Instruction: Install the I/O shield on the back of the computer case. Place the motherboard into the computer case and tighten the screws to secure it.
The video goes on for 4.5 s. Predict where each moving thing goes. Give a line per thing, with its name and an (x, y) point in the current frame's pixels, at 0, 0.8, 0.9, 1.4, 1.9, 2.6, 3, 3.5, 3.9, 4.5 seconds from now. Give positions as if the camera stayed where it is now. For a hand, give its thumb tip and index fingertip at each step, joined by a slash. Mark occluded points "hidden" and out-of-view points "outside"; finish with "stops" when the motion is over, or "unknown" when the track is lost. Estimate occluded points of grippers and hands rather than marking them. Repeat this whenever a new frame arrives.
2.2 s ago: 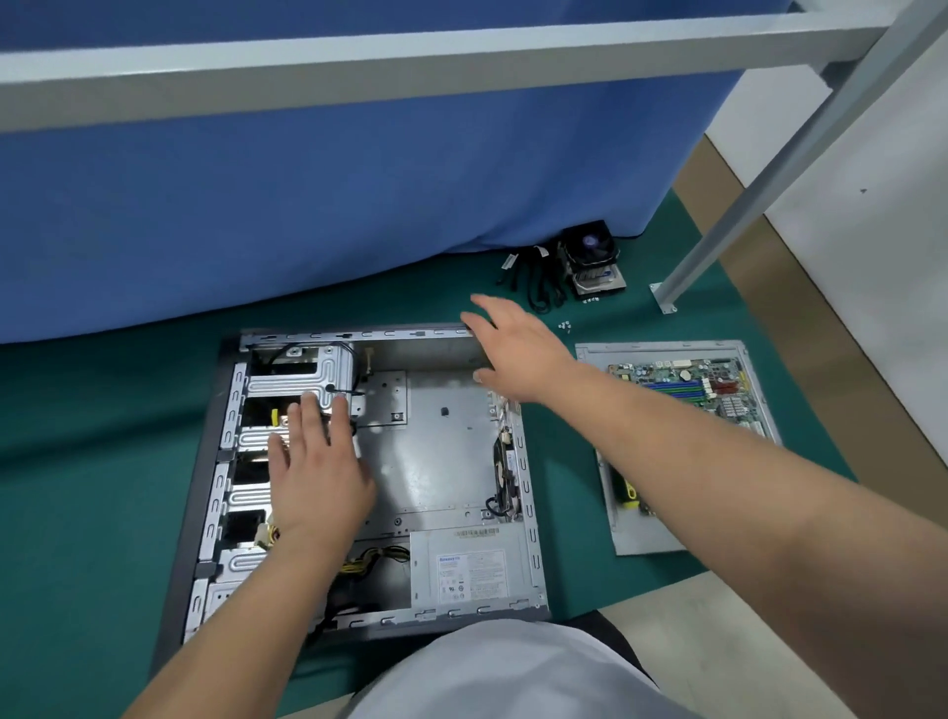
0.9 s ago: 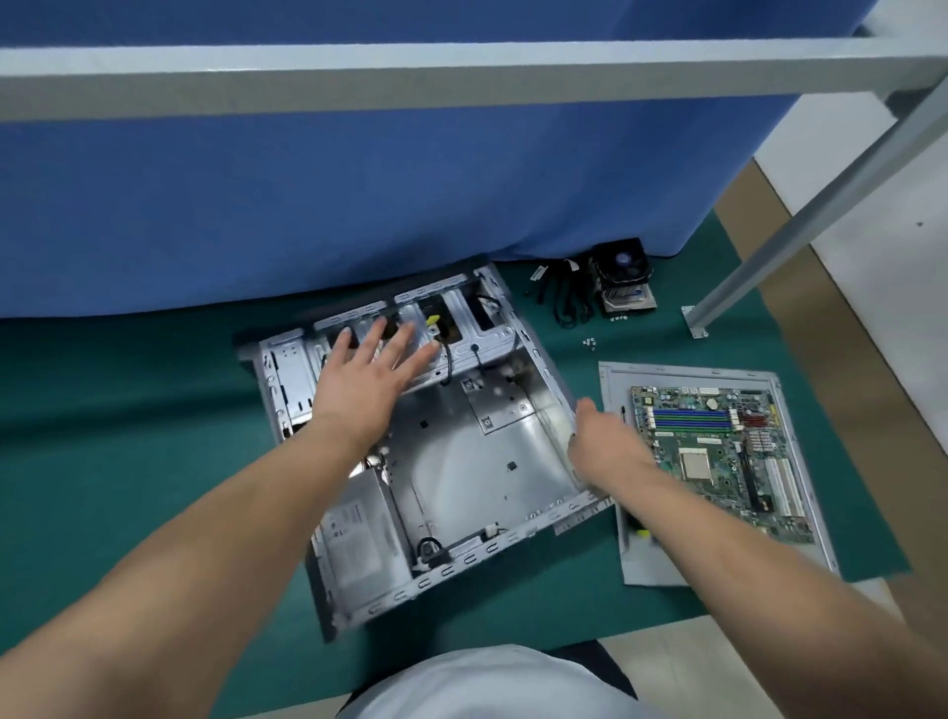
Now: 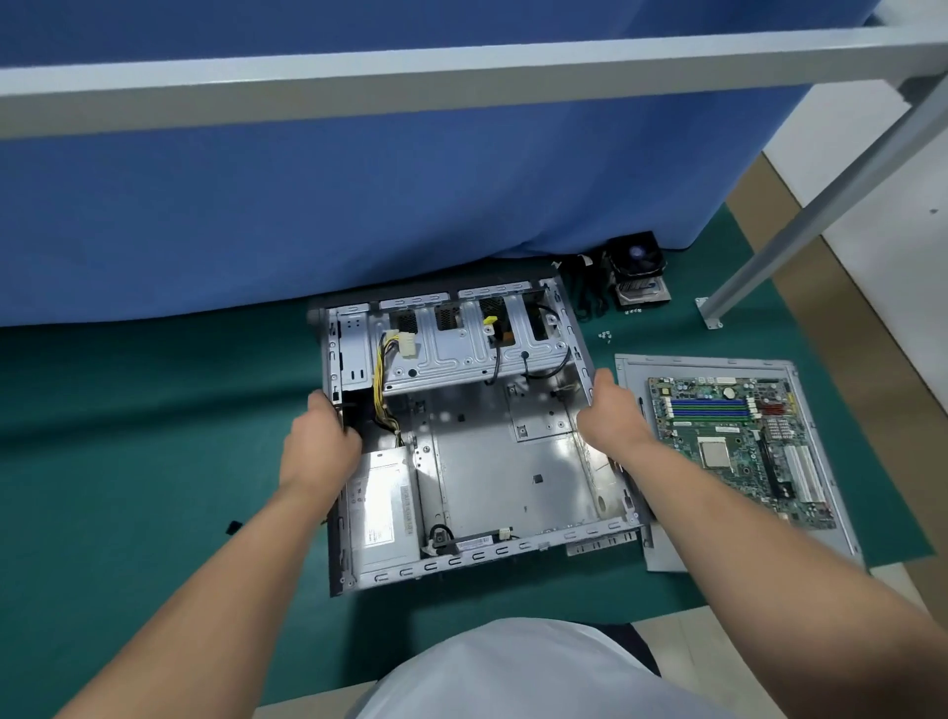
open metal computer case: (474, 430) (481, 427) (481, 428) (480, 428) (474, 451) (466, 463) (458, 454) stops
green motherboard: (736, 452) (736, 452) (736, 452) (736, 452) (736, 452) (736, 452) (736, 452) (725, 467) (730, 464) (759, 458)
left hand: (337, 431)/(331, 421) (338, 347)/(331, 351) (333, 336)/(332, 338) (354, 423)/(339, 374) (338, 461)/(325, 400) (515, 410)/(504, 374) (694, 427)/(680, 411) (687, 451)/(643, 429) (697, 451)/(651, 427) (696, 432)/(670, 421)
right hand: (602, 418)/(595, 399) (610, 430)/(610, 413) (610, 431)/(609, 414) (600, 426)/(605, 395) (604, 447)/(602, 396) (601, 416)/(604, 397) (778, 450)/(795, 432) (779, 480)/(805, 467) (790, 480)/(820, 491) (816, 469)/(851, 478)

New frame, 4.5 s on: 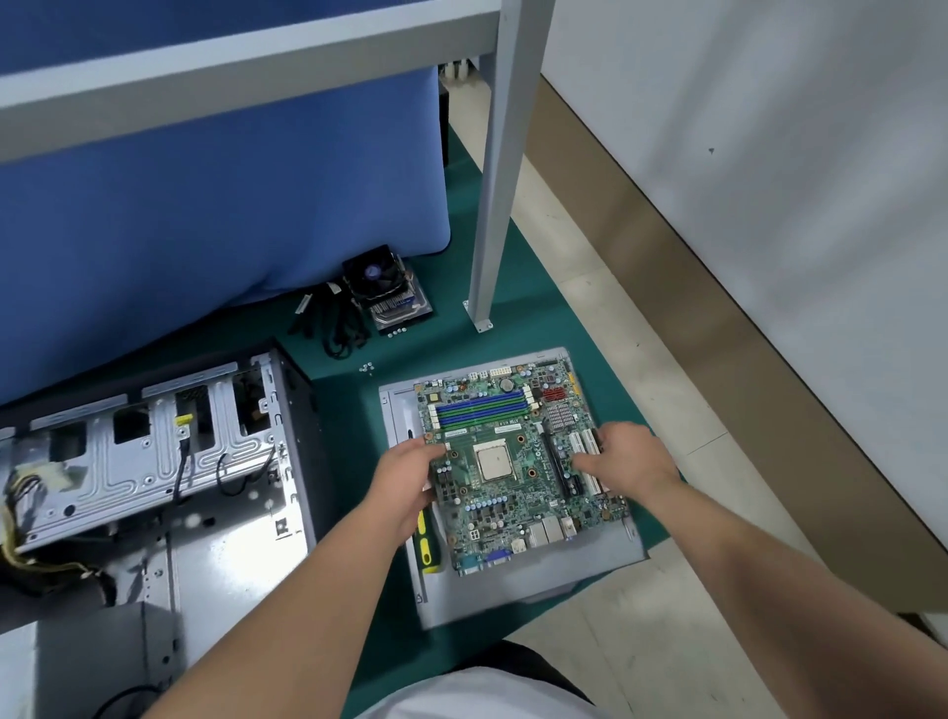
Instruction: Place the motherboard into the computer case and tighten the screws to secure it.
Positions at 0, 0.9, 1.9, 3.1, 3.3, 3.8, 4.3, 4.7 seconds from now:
green motherboard: (515, 461) (169, 550) outside (70, 669) (93, 652) (143, 612) (191, 577) (223, 563)
left hand: (444, 452)/(430, 441) (82, 624)/(140, 580) outside outside/(27, 649) outside (0, 605)/(19, 544) (6, 607)/(22, 544) (10, 607)/(21, 540)
right hand: (574, 457)/(605, 459) (265, 512)/(330, 465) outside (102, 717)/(116, 649) (132, 695)/(147, 640) (183, 656)/(175, 628) (222, 634)/(215, 607) (242, 630)/(232, 607)

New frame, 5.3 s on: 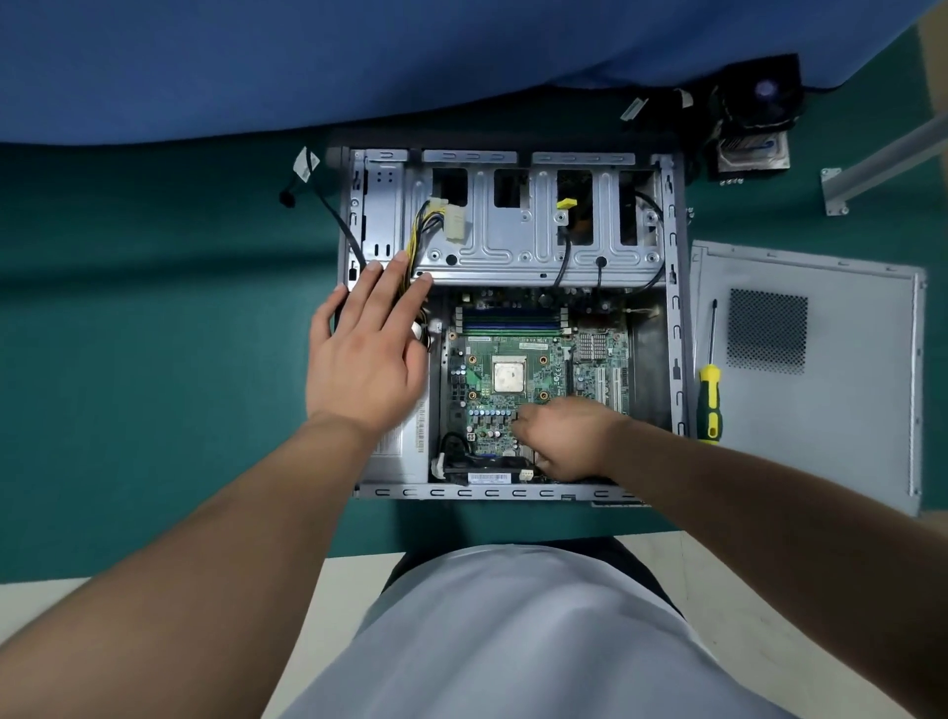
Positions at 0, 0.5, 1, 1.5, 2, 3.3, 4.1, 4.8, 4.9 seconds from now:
green motherboard: (535, 378) (534, 382) (534, 383) (538, 382) (539, 382) (537, 384) (539, 392) (538, 402) (539, 403)
left hand: (403, 332)/(416, 273) (403, 332)/(416, 275) (403, 333)/(416, 276) (404, 334)/(417, 275) (404, 334)/(417, 275) (403, 335)/(417, 276) (409, 336)/(417, 281) (438, 385)/(425, 347) (439, 385)/(425, 348)
right hand: (546, 451)/(534, 441) (569, 394)/(582, 400) (587, 410)/(578, 411) (588, 415)/(577, 412) (571, 365)/(580, 373) (574, 342)/(570, 351) (587, 392)/(588, 374) (603, 411)/(619, 420) (604, 411)/(620, 423)

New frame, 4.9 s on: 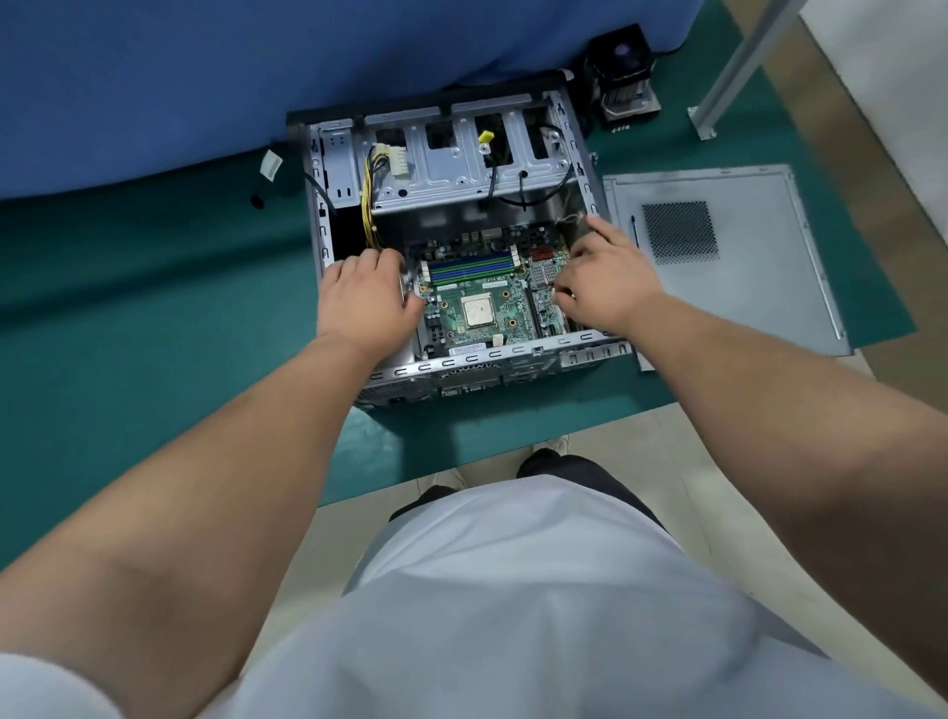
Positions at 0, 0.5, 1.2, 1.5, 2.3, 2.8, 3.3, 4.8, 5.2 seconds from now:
left hand: (410, 290)/(394, 267) (402, 261)/(390, 234) (391, 245)/(384, 198) (390, 244)/(383, 197) (389, 247)/(383, 197) (390, 246)/(383, 197) (390, 246)/(384, 199) (484, 156)/(478, 137) (482, 160)/(478, 137)
right hand: (553, 288)/(572, 304) (553, 289)/(572, 302) (525, 266)/(511, 250) (529, 261)/(512, 249) (443, 281)/(441, 264) (486, 329)/(468, 291) (487, 332)/(463, 293) (603, 159)/(601, 159) (606, 160)/(599, 162)

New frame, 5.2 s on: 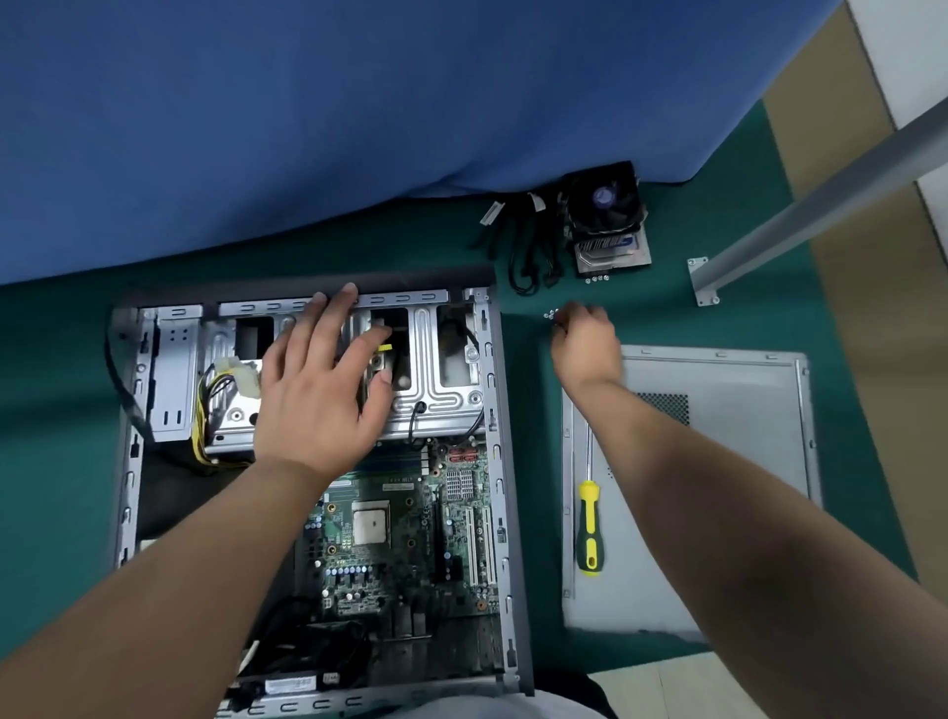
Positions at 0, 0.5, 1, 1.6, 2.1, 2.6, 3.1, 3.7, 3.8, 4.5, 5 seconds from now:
yellow and green screwdriver: (590, 492) (590, 492) (590, 492) (590, 492) (590, 492) (590, 479) (414, 537) (343, 524) (339, 527) (327, 532) (364, 502)
small silver screw: (558, 322) (537, 371) (401, 499) (381, 537) (398, 507) (388, 478) (293, 457) (192, 512) (190, 513) (195, 508) (207, 509)
left hand: (374, 374)/(379, 332) (381, 374)/(380, 332) (388, 510)/(399, 501) (373, 537)/(380, 534) (385, 499)/(390, 500) (373, 484)/(382, 482) (284, 471)/(313, 452) (215, 501)/(254, 470) (214, 499)/(250, 468) (222, 487)/(261, 465) (193, 496)/(206, 476)
right hand: (567, 331)/(562, 324) (539, 377)/(532, 373) (402, 506)/(420, 485) (388, 535)/(401, 506) (571, 479)/(568, 456) (583, 507)/(591, 502) (441, 571)/(428, 537) (396, 562)/(401, 529) (391, 568)/(398, 530) (378, 571)/(381, 542) (413, 540)/(427, 502)

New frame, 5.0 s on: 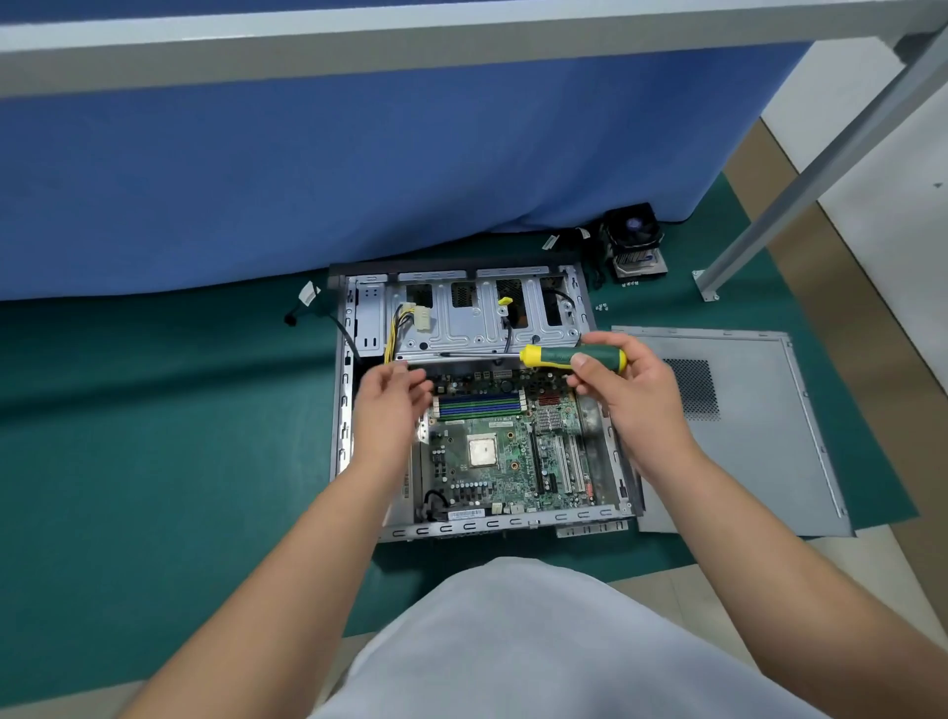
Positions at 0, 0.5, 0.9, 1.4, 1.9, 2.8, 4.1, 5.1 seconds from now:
yellow and green screwdriver: (533, 356) (471, 369) (430, 383) (424, 383) (421, 386) (427, 376) hidden (420, 378)
small silver screw: (441, 356) (432, 406) (419, 415) hidden hidden hidden hidden hidden
left hand: (403, 375)/(409, 365) (380, 402)/(391, 368) (381, 407)/(390, 374) stops
right hand: (575, 362)/(581, 341) (487, 360)/(484, 334) (439, 375)/(432, 352) (431, 376)/(424, 353) (424, 380)/(413, 356) (415, 379)/(437, 354) (401, 373)/(420, 354) (415, 391)/(420, 366)

